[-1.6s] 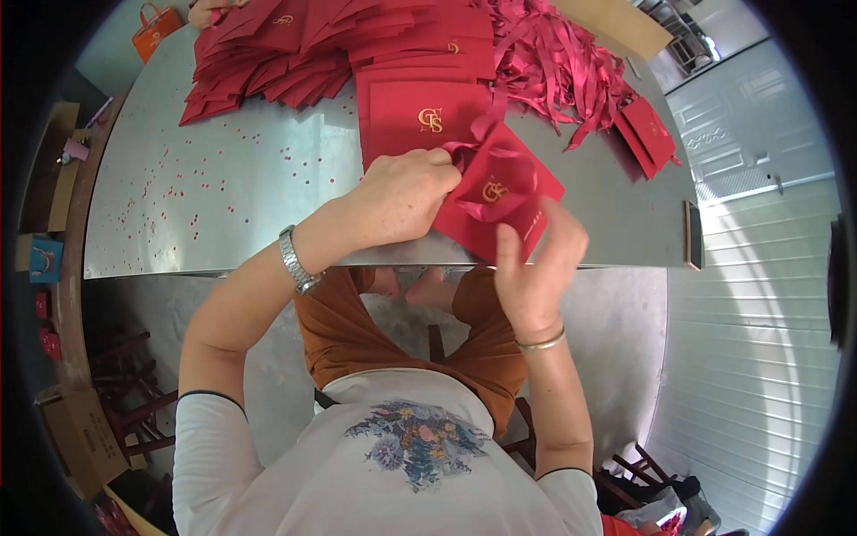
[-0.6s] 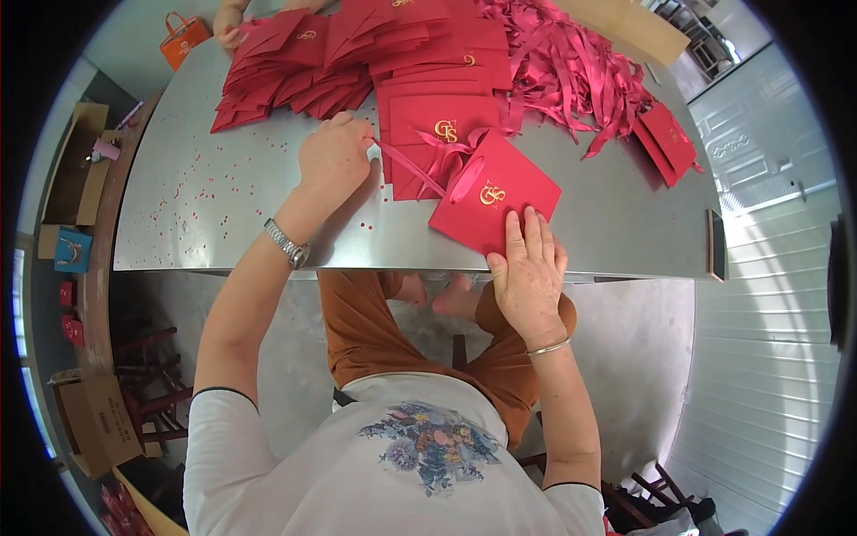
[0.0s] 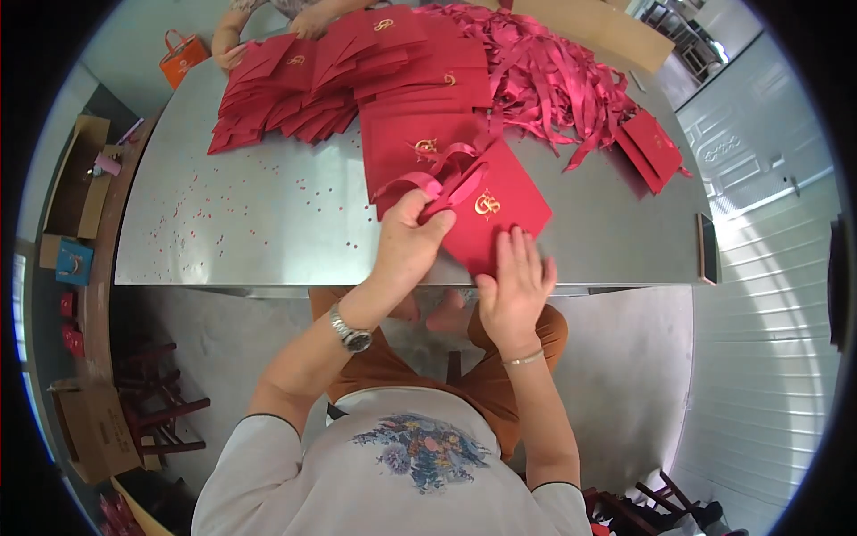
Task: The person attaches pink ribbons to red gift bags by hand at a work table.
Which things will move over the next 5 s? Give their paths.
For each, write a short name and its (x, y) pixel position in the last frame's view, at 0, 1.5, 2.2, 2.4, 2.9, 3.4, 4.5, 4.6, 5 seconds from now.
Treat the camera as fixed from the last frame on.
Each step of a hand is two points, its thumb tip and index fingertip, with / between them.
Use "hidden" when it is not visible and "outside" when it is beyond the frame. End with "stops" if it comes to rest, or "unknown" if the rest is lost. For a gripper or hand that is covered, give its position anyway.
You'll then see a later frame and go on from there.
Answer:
red gift bag with gold logo and ribbon handles: (487, 206) (476, 332) (486, 320) (481, 295) (542, 239) (654, 148) (652, 140) stops
red gift bag with gold logo: (415, 155) (415, 155) (415, 155) (415, 155) (415, 155) (426, 166) (428, 212) (431, 208) (433, 215)
pink satin ribbon: hidden hidden hidden hidden hidden hidden (542, 151) (561, 163) (592, 142)
left hand: (451, 213)/(445, 195) (444, 295)/(466, 279) (455, 295)/(479, 272) (436, 268)/(454, 243) (469, 208)/(475, 182) (405, 211)/(415, 191) (414, 231)/(411, 203) (415, 229)/(412, 200) (418, 236)/(414, 207)
right hand: (486, 269)/(516, 230) (563, 243)/(548, 256) (558, 250)/(544, 260) (563, 293)/(571, 268) (593, 264)/(597, 247) (670, 179)/(667, 177) (539, 153)/(533, 150) (566, 145)/(558, 141) (604, 125)/(597, 102)

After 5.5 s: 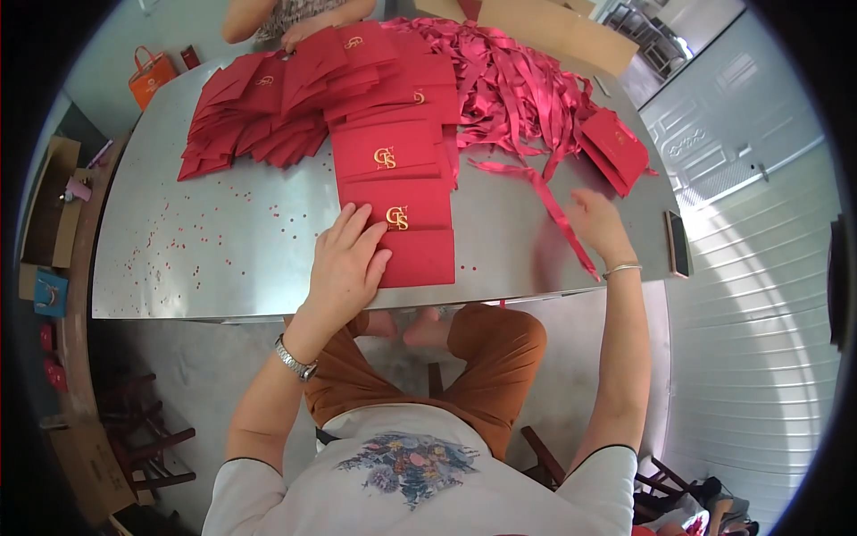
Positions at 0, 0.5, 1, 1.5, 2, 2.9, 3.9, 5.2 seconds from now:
red gift bag with gold logo: (402, 233) (402, 234) (399, 255) (391, 238) (393, 254) (400, 285) (404, 290) (404, 294)
pink satin ribbon: (549, 204) (557, 214) (518, 271) (514, 258) (519, 264) stops
left hand: (382, 255)/(379, 226) (385, 257)/(383, 229) (408, 226)/(406, 191) (404, 193)/(403, 182) (402, 204)/(411, 196) (413, 239)/(421, 232) (416, 253)/(420, 240) (416, 261)/(418, 253)
right hand: (569, 207)/(569, 194) (473, 169)/(478, 165) (419, 266)/(428, 262) (415, 254)/(424, 252) (424, 250)/(431, 245) (439, 248)/(451, 248) (444, 257)/(450, 248) (440, 260)/(446, 255)

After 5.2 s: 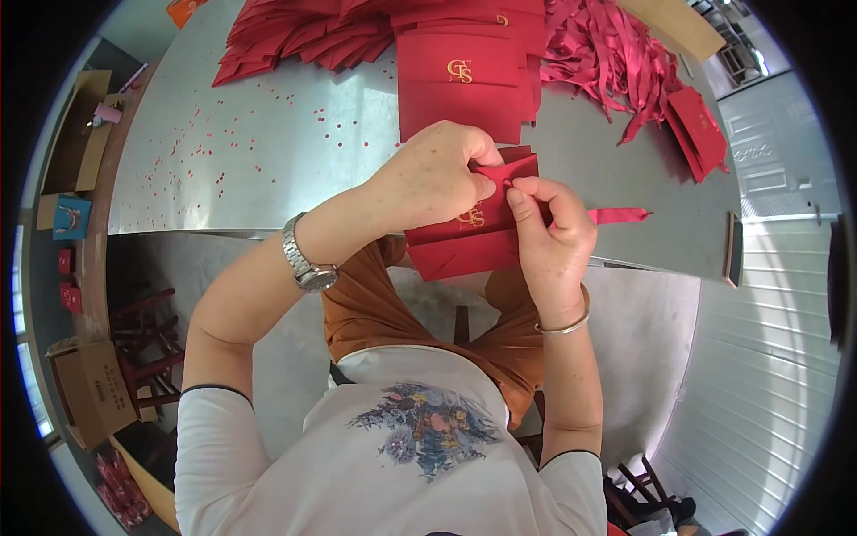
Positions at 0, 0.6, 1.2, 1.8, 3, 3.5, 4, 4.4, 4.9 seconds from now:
red gift bag with gold logo: (469, 220) (480, 231) (476, 225) (473, 241) (491, 188) (488, 192) (489, 196) (485, 201) (475, 201)
pink satin ribbon: (605, 216) (616, 216) (615, 217) (487, 143) (569, 195) (557, 169) (524, 165) (521, 167) (514, 162)
left hand: (484, 186)/(487, 178) (488, 180)/(499, 173) (495, 179)/(503, 173) (433, 106)/(438, 94) (447, 140)/(447, 144) (442, 155)/(439, 153) (445, 161)/(440, 154) (441, 162)/(437, 156) (429, 164)/(426, 158)
right hand: (513, 191)/(521, 185) (514, 183)/(522, 162) (506, 193)/(523, 187) (506, 205)/(522, 195) (628, 284)/(616, 259) (624, 224)/(620, 210) (568, 173)/(561, 171) (563, 175)/(556, 171) (552, 174)/(546, 169)

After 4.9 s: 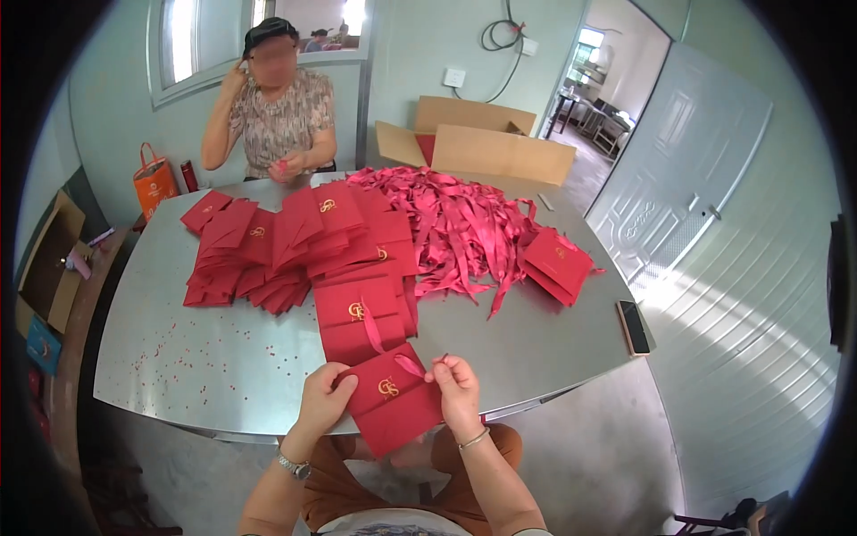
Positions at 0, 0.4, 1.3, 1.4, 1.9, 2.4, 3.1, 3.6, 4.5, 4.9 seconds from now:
red gift bag with gold logo: (392, 399) (397, 397) (379, 399) (367, 396) (341, 380) (392, 394) (394, 388) stops
pink satin ribbon: (411, 366) (415, 366) (401, 363) (397, 361) (390, 359) (412, 360) stops
left hand: (354, 380)/(352, 375) (359, 378)/(355, 372) (338, 373)/(339, 371) (329, 370)/(329, 368) (315, 352)/(320, 345) (353, 367)/(353, 361) stops
right hand: (439, 366)/(435, 363) (445, 365)/(441, 361) (423, 363)/(420, 359) (418, 360)/(414, 358) (410, 350)/(408, 352) (445, 351)/(440, 350) stops

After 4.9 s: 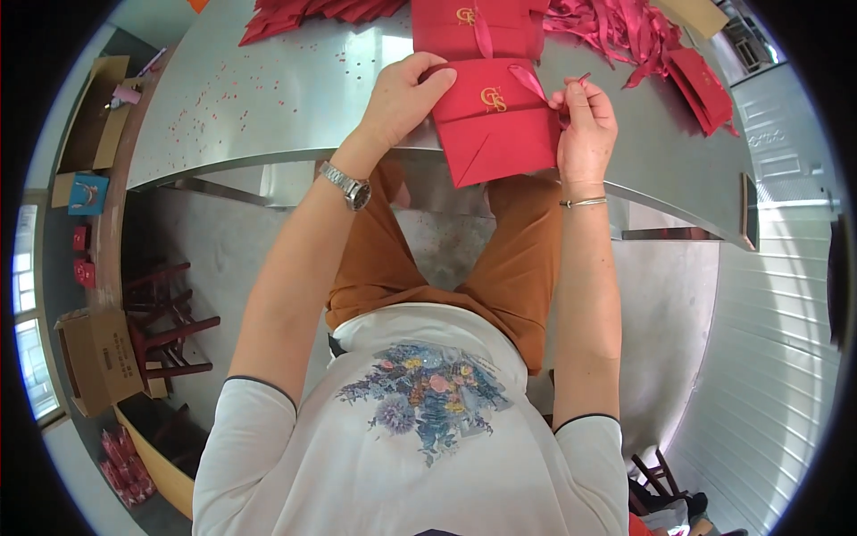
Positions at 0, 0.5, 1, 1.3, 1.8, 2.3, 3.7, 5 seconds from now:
red gift bag with gold logo: (494, 118) (491, 120) (490, 122) (490, 126) (492, 126) (444, 106) (484, 126) (479, 134)
pink satin ribbon: (529, 82) (524, 83) (524, 83) (524, 86) (534, 97) (501, 77) (550, 118) (529, 89)
left hand: (448, 76)/(445, 73) (445, 76)/(443, 73) (443, 78)/(444, 78) (444, 80)/(444, 79) (444, 79)/(445, 76) (410, 67)/(417, 67) (443, 82)/(446, 82) (456, 111)/(466, 104)
right hand: (570, 84)/(564, 82) (567, 82)/(559, 79) (568, 85)/(559, 84) (564, 86)/(555, 85) (554, 90)/(552, 89) (529, 70)/(524, 75) (590, 103)/(594, 98) (484, 108)/(490, 110)

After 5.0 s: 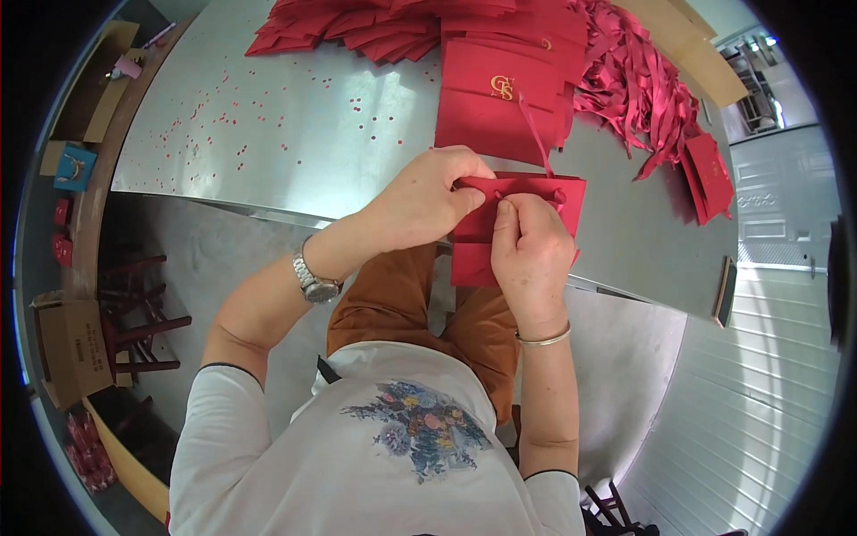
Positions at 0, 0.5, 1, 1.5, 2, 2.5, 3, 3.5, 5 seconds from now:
left hand: (474, 198)/(485, 191) (479, 184)/(488, 180) (475, 188)/(482, 189) (473, 193)/(479, 187) (474, 194)/(477, 192) (473, 195)/(479, 194) (472, 187)/(473, 178) (483, 180)/(489, 179) (473, 193)/(480, 191)

